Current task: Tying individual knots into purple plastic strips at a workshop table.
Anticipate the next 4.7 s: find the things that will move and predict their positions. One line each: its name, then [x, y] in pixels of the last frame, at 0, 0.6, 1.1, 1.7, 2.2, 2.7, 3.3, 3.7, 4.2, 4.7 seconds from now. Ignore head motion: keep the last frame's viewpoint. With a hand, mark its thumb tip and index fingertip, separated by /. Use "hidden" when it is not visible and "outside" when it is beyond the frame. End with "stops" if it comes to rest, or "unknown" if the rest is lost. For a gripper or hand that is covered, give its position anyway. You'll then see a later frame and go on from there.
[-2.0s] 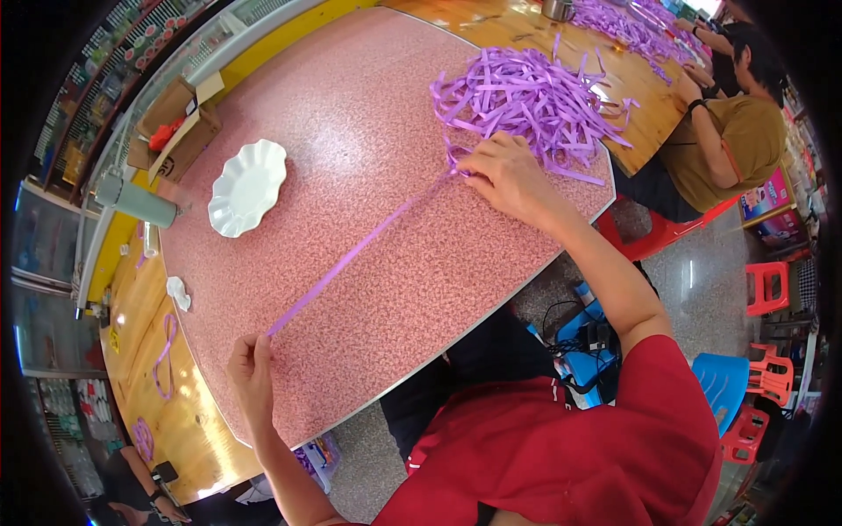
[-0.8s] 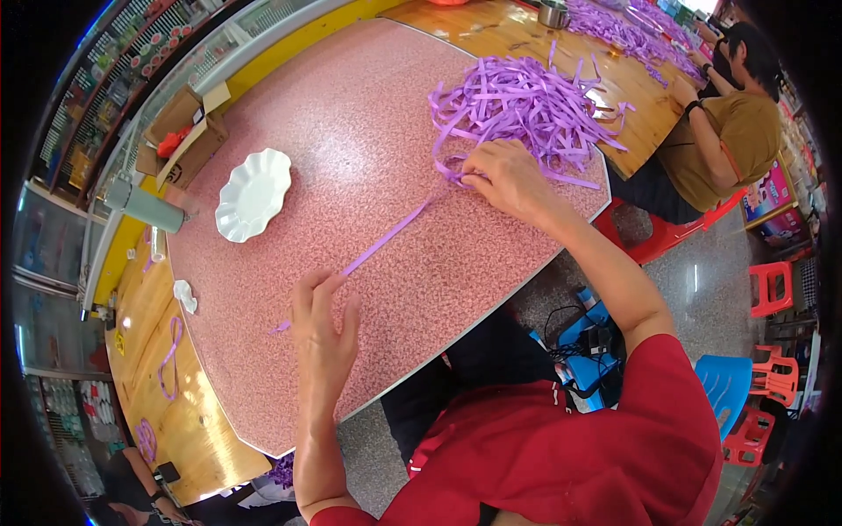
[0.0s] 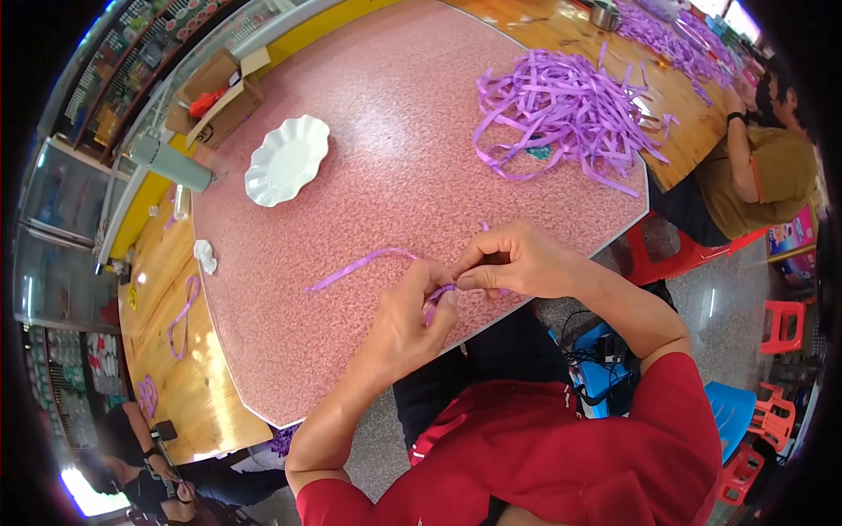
purple plastic strip: [434, 295] [426, 307] [390, 258] [388, 246] [415, 227] [422, 227] [493, 224] [473, 264] [458, 270] [449, 267]
left hand: [453, 293]/[448, 276] [445, 313]/[448, 300] [291, 301]/[292, 296] [194, 319]/[203, 319] [411, 321]/[426, 299] [523, 237]/[548, 213] [285, 261]/[296, 237] [305, 270]/[315, 244] [450, 278]/[454, 262] [428, 274]/[432, 265]
right hand: [466, 286]/[460, 282] [465, 307]/[449, 292] [503, 232]/[503, 224] [570, 190]/[569, 191] [567, 217]/[558, 204] [538, 272]/[533, 250] [691, 206]/[684, 190] [651, 196]/[646, 174] [451, 281]/[441, 264] [469, 273]/[456, 256]

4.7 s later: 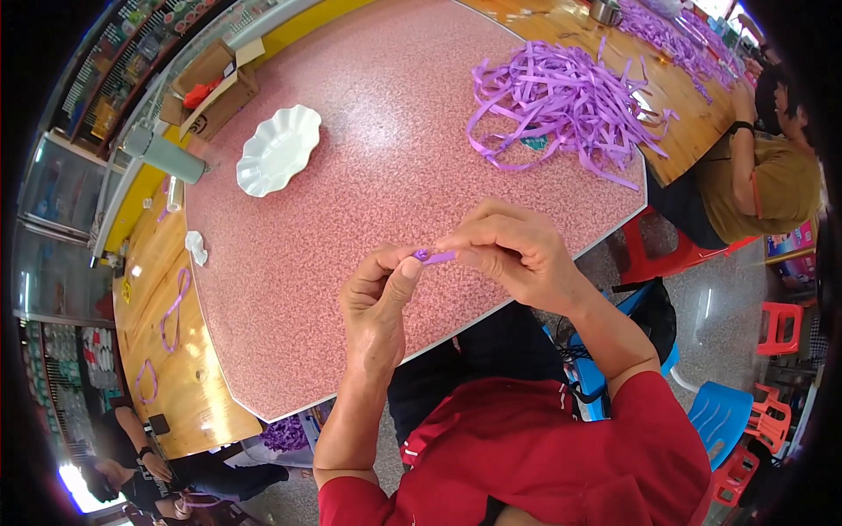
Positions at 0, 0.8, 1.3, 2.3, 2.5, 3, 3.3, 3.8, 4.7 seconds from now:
purple plastic strip: [437, 258] [420, 261] [412, 262] [413, 261] [409, 257] [416, 251] [420, 250] [426, 245] [427, 238]
left hand: [416, 265]/[420, 256] [435, 276]/[438, 266] [433, 276]/[435, 262] [440, 289]/[437, 282] [442, 293]/[440, 283] [438, 285]/[435, 279] [442, 290]/[437, 285] [446, 283]/[439, 278] [435, 279]/[431, 271]
right hand: [457, 264]/[444, 246] [463, 270]/[449, 254] [465, 270]/[451, 256] [466, 284]/[456, 273] [468, 291]/[456, 282] [458, 287]/[449, 271] [463, 288]/[454, 273] [460, 288]/[451, 274] [456, 284]/[440, 266]

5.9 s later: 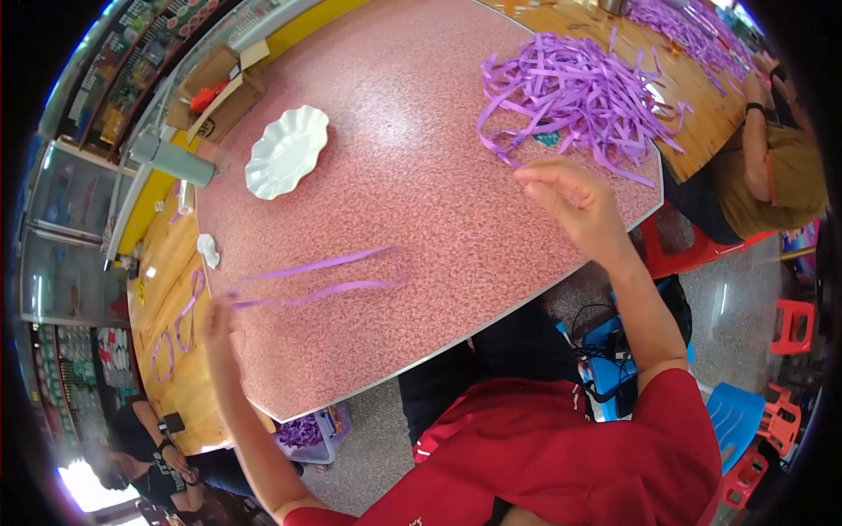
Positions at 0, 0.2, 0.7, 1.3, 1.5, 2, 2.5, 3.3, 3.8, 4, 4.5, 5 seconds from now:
purple plastic strip: [322, 274] [154, 323] [172, 302] stops
purple plastic strip: hidden hidden [505, 153] [504, 238] [509, 246] [503, 213] [478, 219] [471, 231] stops
left hand: [228, 304]/[236, 303] [131, 346]/[130, 349] [316, 276]/[303, 243] [461, 291]/[471, 282] [445, 342]/[453, 345] [442, 287]/[461, 281] [369, 284]/[372, 280] [398, 297]/[406, 299] [399, 302]/[406, 304] [401, 302]/[406, 305] [404, 299]/[408, 303] [422, 307]/[414, 288]
right hand: [528, 198]/[516, 181] [544, 166]/[536, 153] [523, 169]/[522, 159] [534, 172]/[516, 165] [532, 177]/[513, 169] [549, 147]/[528, 140] [556, 157]/[559, 145] [430, 301]/[415, 284] [432, 306]/[419, 294] [435, 306]/[420, 294] [434, 303]/[424, 292] [434, 296]/[429, 286]

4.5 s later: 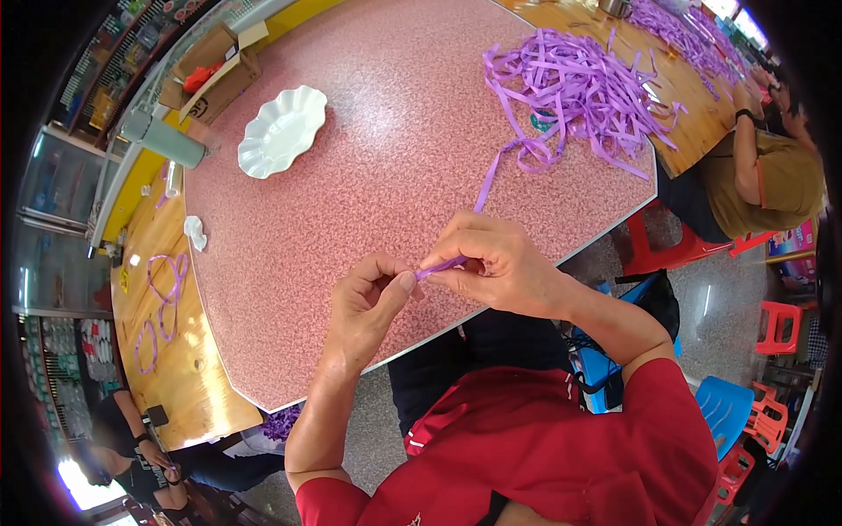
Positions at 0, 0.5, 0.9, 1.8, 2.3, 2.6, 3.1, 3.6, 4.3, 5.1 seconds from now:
purple plastic strip: [480, 204] [481, 204] [480, 205] [480, 201] [502, 211] [505, 207] [504, 223] [504, 220] [506, 226] [471, 242]
left hand: [408, 275]/[412, 280] [428, 283]/[420, 263] [416, 277]/[414, 267] [398, 292]/[392, 287] [395, 300]/[387, 295] [396, 311]/[392, 305] [369, 299]/[370, 294] [414, 288]/[416, 280] [408, 282]/[407, 273] [388, 303]/[392, 300]
right hand: [440, 279]/[431, 267] [440, 272]/[436, 262] [440, 275]/[433, 266] [437, 277]/[427, 262] [433, 291]/[429, 277] [434, 281]/[434, 274] [419, 271]/[422, 271] [421, 269]/[424, 281] [427, 284]/[433, 279] [460, 258]/[451, 249]

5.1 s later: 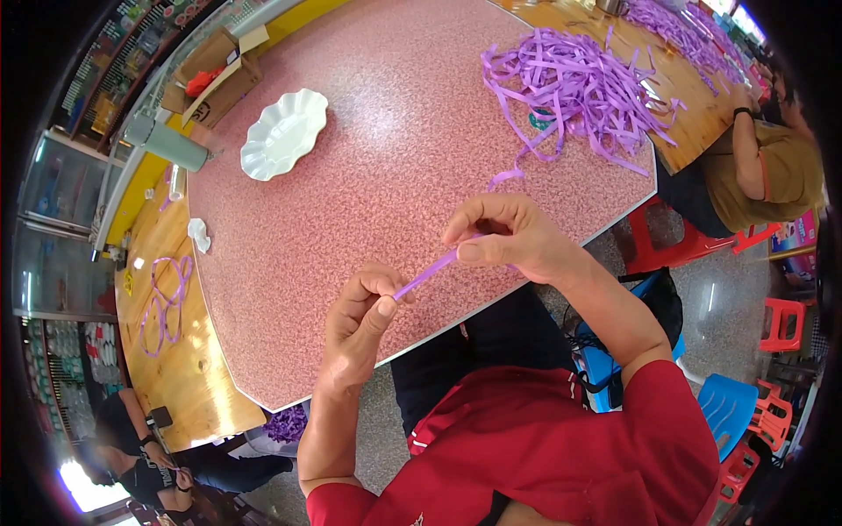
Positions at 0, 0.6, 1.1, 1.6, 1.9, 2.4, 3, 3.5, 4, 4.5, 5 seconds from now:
purple plastic strip: [471, 239] [492, 199] [502, 212] [505, 220] [506, 222] [504, 216] [504, 215] [499, 207] [479, 246] stops
left hand: [390, 300]/[394, 297] [396, 299]/[400, 291] [417, 279]/[417, 269] [410, 284]/[405, 271] [402, 280]/[400, 273] [407, 274]/[396, 264] [427, 276]/[418, 268] [411, 271]/[413, 257] [421, 274]/[413, 264] [426, 278]/[420, 269] [429, 280]/[423, 272]
right hand: [461, 255]/[451, 246] [446, 256]/[443, 254] [434, 263]/[438, 268] [429, 264]/[432, 271] [426, 281]/[428, 277] [426, 272]/[431, 267] [437, 266]/[437, 274] [434, 266]/[436, 262] [445, 267]/[441, 259] [447, 273]/[438, 263] [447, 274]/[439, 262]

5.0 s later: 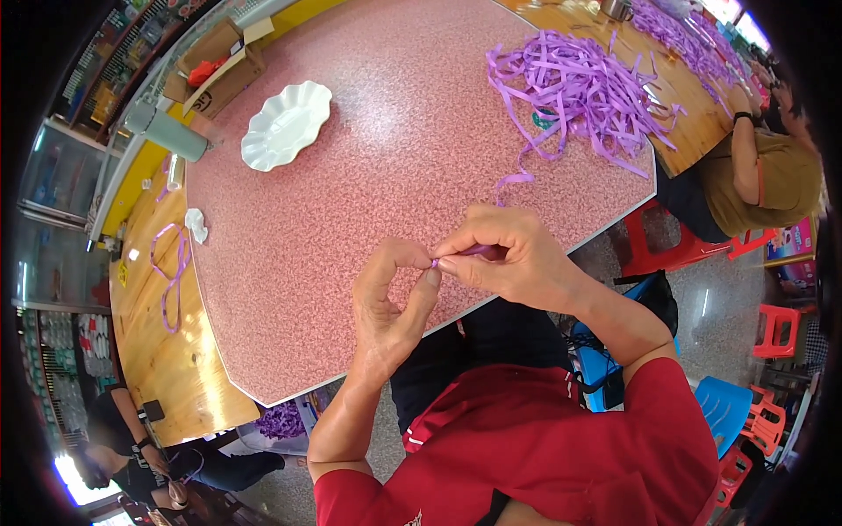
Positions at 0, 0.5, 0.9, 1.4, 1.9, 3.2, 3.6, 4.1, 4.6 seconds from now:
purple plastic strip: [482, 246] [500, 207] [502, 208] [519, 227] [497, 216] stops
left hand: [431, 273]/[425, 265] [431, 269]/[428, 249] [414, 286]/[411, 271] [412, 309]/[421, 277] [382, 286]/[381, 280] [383, 288]/[384, 290] [369, 277]/[374, 281] [388, 280]/[391, 281] [390, 283]/[391, 278]
right hand: [450, 267]/[442, 255] [446, 266]/[444, 260] [447, 276]/[449, 270] [421, 317]/[420, 310] [632, 119]/[616, 113] [404, 291]/[389, 285] [411, 279]/[407, 276] [420, 286]/[410, 273] [423, 283]/[414, 271]

